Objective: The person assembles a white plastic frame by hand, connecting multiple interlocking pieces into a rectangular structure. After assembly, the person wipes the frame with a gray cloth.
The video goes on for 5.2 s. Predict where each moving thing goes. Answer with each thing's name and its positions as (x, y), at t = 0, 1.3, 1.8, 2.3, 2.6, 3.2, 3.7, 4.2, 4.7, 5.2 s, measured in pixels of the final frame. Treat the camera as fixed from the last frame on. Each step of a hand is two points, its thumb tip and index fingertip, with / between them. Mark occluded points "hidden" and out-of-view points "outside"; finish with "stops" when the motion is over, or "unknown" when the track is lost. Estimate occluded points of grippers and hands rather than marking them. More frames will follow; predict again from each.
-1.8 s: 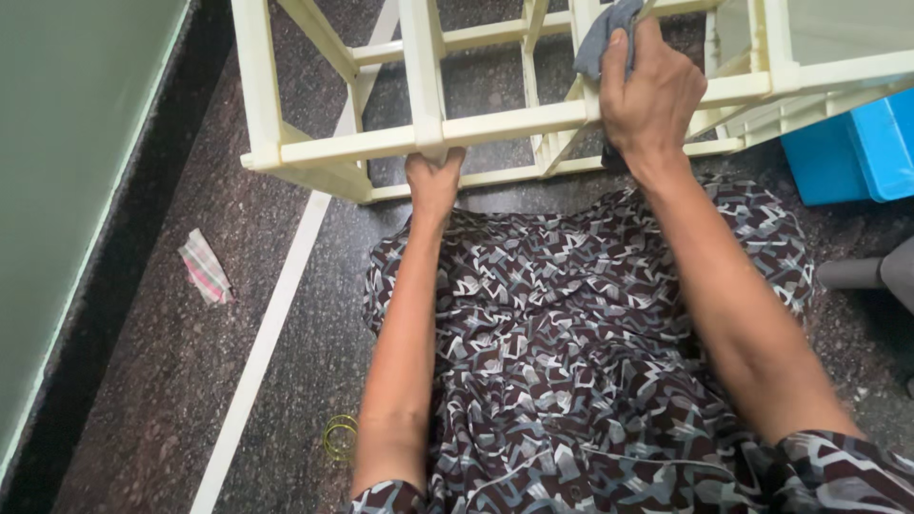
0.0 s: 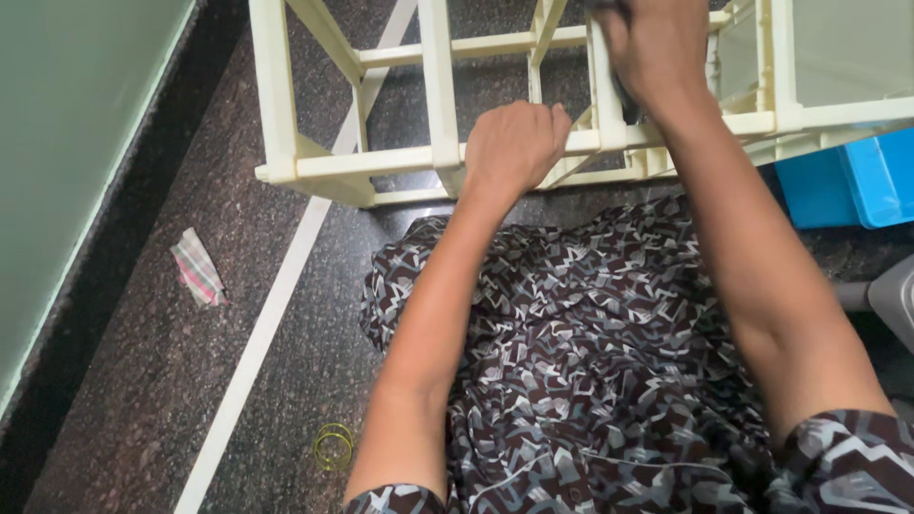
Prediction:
white plastic rack frame: (536, 93) (562, 148) (532, 132) (524, 119) (501, 128) (531, 127) (508, 112) (506, 103) (505, 110) (515, 108)
gray cloth: (617, 57) (795, 137) (763, 137) (727, 146) (671, 179) (680, 82) (575, 107) (684, 106) (787, 104) (784, 117)
left hand: (563, 112)/(540, 135) (585, 251)/(531, 242) (548, 248)/(512, 241) (556, 222)/(525, 185) (523, 204)/(506, 184) (555, 106)/(535, 66) (538, 122)/(498, 59) (547, 104)/(510, 106) (537, 108)/(506, 117) (539, 108)/(507, 118)
right hand: (612, 26)/(614, 8) (752, 179)/(820, 146) (742, 144)/(780, 126) (697, 134)/(695, 138) (647, 169)/(661, 169) (667, 87)/(712, 49) (580, 146)/(599, 108) unknown

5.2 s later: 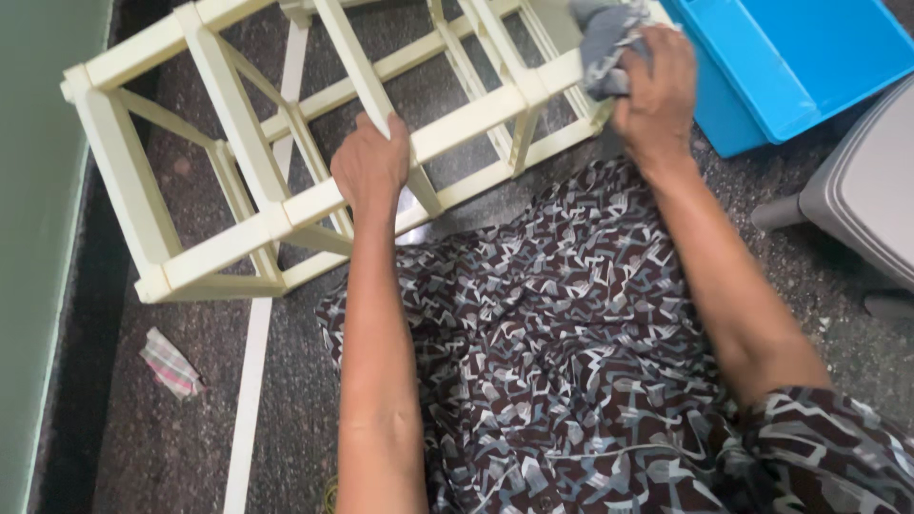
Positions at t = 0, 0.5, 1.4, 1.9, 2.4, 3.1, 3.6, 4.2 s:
white plastic rack frame: (374, 121) (373, 115) (375, 120) (373, 117) (380, 118) (377, 105) (378, 101) (377, 116)
gray cloth: (610, 47) (616, 2) (487, 21) (502, 26) (486, 22) (315, 21) (326, 45) (339, 73)
left hand: (391, 114)/(375, 132) (400, 119)/(340, 82) (396, 116)/(338, 81) (407, 122)/(342, 81) (407, 123)/(346, 82) (405, 121)/(382, 114) (406, 125)/(359, 97) (409, 122)/(382, 119)
right hand: (627, 85)/(626, 54) (631, 4)/outside (502, 55)/(497, 46) (501, 52)/(501, 1) (502, 62)/(496, 7) (340, 48)/(318, 11) outside (370, 84)/(343, 60)

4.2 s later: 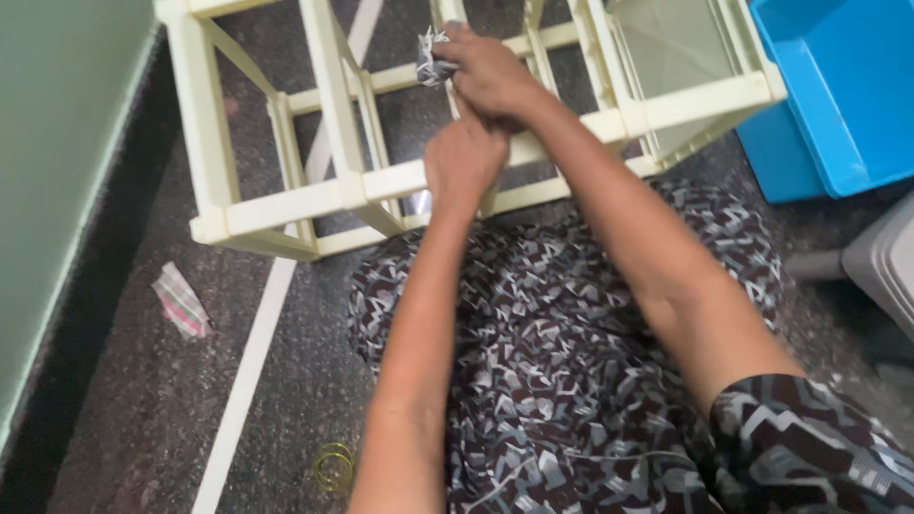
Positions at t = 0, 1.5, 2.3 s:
white plastic rack frame: (464, 107) (473, 118) (492, 96)
gray cloth: (434, 57) (725, 102) (776, 92)
left hand: (496, 119)/(466, 111) (527, 153)/(498, 111) (530, 164)/(514, 104)
right hand: (462, 75)/(441, 46) (723, 143)/(733, 114) (736, 129)/(754, 114)

